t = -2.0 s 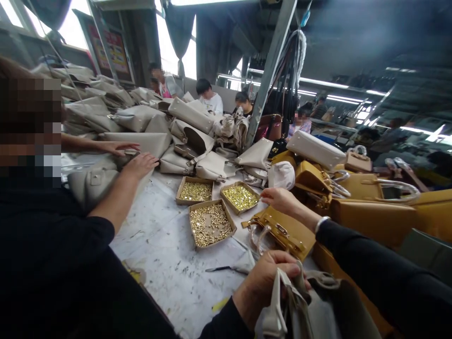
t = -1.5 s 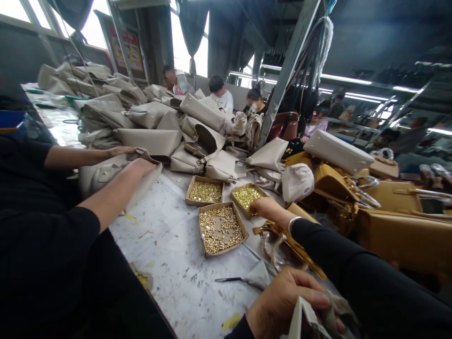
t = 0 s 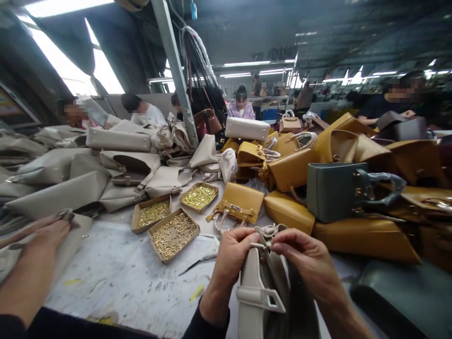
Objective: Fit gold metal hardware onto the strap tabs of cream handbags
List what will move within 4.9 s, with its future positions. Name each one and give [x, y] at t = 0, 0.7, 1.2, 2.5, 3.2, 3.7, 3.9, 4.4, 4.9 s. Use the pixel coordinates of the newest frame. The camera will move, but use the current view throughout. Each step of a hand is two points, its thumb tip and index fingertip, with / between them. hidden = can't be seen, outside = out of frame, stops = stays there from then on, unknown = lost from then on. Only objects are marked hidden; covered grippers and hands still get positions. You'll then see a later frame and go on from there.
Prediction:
cream handbag: [272, 292] [298, 302] [297, 303] [305, 309] [305, 317] [304, 322] [302, 321] [298, 317] [289, 310]
small gold hardware piece: [269, 245] [288, 239] [285, 238] [293, 244] [299, 250] [299, 256] [298, 258] [295, 251] [290, 248]
left hand: [261, 236]/[263, 242] [285, 240]/[286, 245] [283, 239]/[289, 242] [290, 249]/[294, 245] [296, 259]/[305, 254] [296, 262]/[302, 264] [293, 261]/[301, 262] [285, 254]/[296, 255] [267, 240]/[270, 227]
right hand: [273, 245]/[275, 243] [296, 239]/[292, 241] [292, 240]/[288, 241] [295, 246]/[295, 248] [302, 256]/[306, 260] [301, 260]/[302, 261] [301, 260]/[300, 259] [300, 252]/[294, 254] [295, 249]/[291, 253]

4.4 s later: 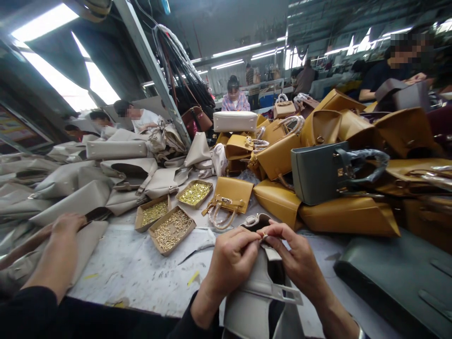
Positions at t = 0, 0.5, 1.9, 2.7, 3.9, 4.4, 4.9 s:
cream handbag: [260, 292] [259, 287] [269, 283] [264, 282] [252, 294] [267, 293] [264, 296]
small gold hardware piece: [263, 236] [262, 234] [262, 229] [253, 233] hidden [249, 244] [256, 248]
left hand: [254, 239]/[264, 239] [246, 228]/[248, 216] [254, 215]/[257, 208] [250, 217]/[246, 216] unknown
right hand: [268, 237]/[264, 239] [266, 234]/[264, 238] [270, 232]/[265, 236] [259, 238]/[255, 243] [244, 259]/[239, 265] [253, 245]/[249, 248] [261, 249]/[258, 252]

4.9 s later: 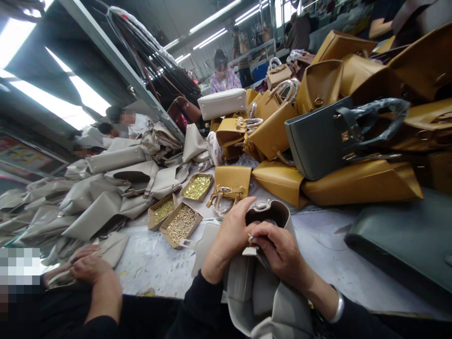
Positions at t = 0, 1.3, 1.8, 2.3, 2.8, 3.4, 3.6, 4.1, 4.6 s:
left hand: [255, 223]/[255, 198] [256, 211]/[255, 212] [255, 212]/[259, 211] [252, 210]/[257, 210] [250, 218]/[260, 213] [252, 215]/[258, 209] [248, 210]/[252, 207] stops
right hand: [257, 238]/[253, 242] [262, 233]/[257, 236] [261, 224]/[259, 227] [259, 222]/[256, 223] [262, 226]/[260, 230] [262, 222]/[259, 225] [256, 220]/[255, 224] [258, 227]/[252, 225] [255, 232]/[249, 231]

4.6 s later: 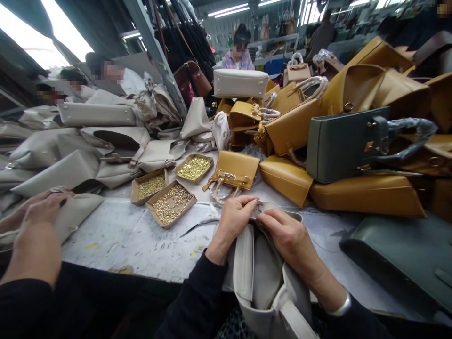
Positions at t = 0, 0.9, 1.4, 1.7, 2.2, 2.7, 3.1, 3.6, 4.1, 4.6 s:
right hand: [264, 222]/[256, 220] [264, 218]/[257, 218] [268, 215]/[263, 215] [268, 215]/[265, 216] [267, 213]/[266, 215] [267, 213]/[266, 217] stops

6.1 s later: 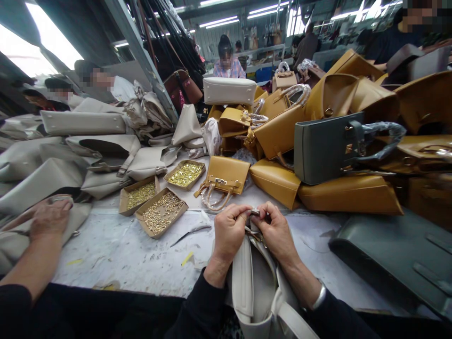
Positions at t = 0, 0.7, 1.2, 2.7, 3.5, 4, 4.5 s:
left hand: [247, 210]/[253, 209] [247, 218]/[248, 206] [253, 216]/[250, 206] [248, 212]/[243, 202] [249, 211]/[244, 202] [248, 210]/[243, 203] [249, 213]/[247, 206]
right hand: [255, 215]/[261, 219] [257, 215]/[260, 216] [261, 215]/[261, 213] [253, 222]/[258, 227] [255, 222]/[254, 229] [254, 220]/[254, 225] [254, 216]/[252, 204]

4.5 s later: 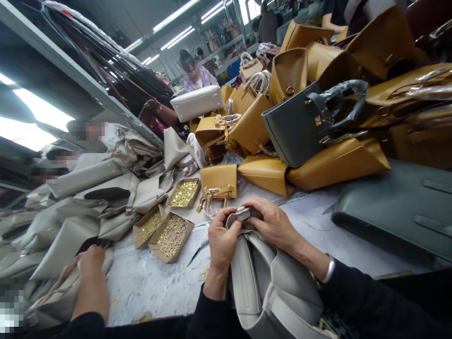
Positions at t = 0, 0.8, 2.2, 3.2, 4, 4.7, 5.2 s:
cream handbag: [270, 278] [269, 277] [269, 279] [271, 279] [268, 279] [264, 279] [233, 295]
left hand: [241, 218]/[239, 211] [239, 224]/[239, 215] [233, 225]/[233, 213] [233, 219]/[237, 214] [236, 220]/[236, 211] [237, 228]/[240, 217] [222, 251]/[220, 239]
right hand: [248, 218]/[241, 208] [252, 219]/[244, 212] [238, 213]/[234, 211] [240, 214]/[237, 211] [239, 218]/[238, 209] [243, 220]/[244, 213] [232, 248]/[223, 256]

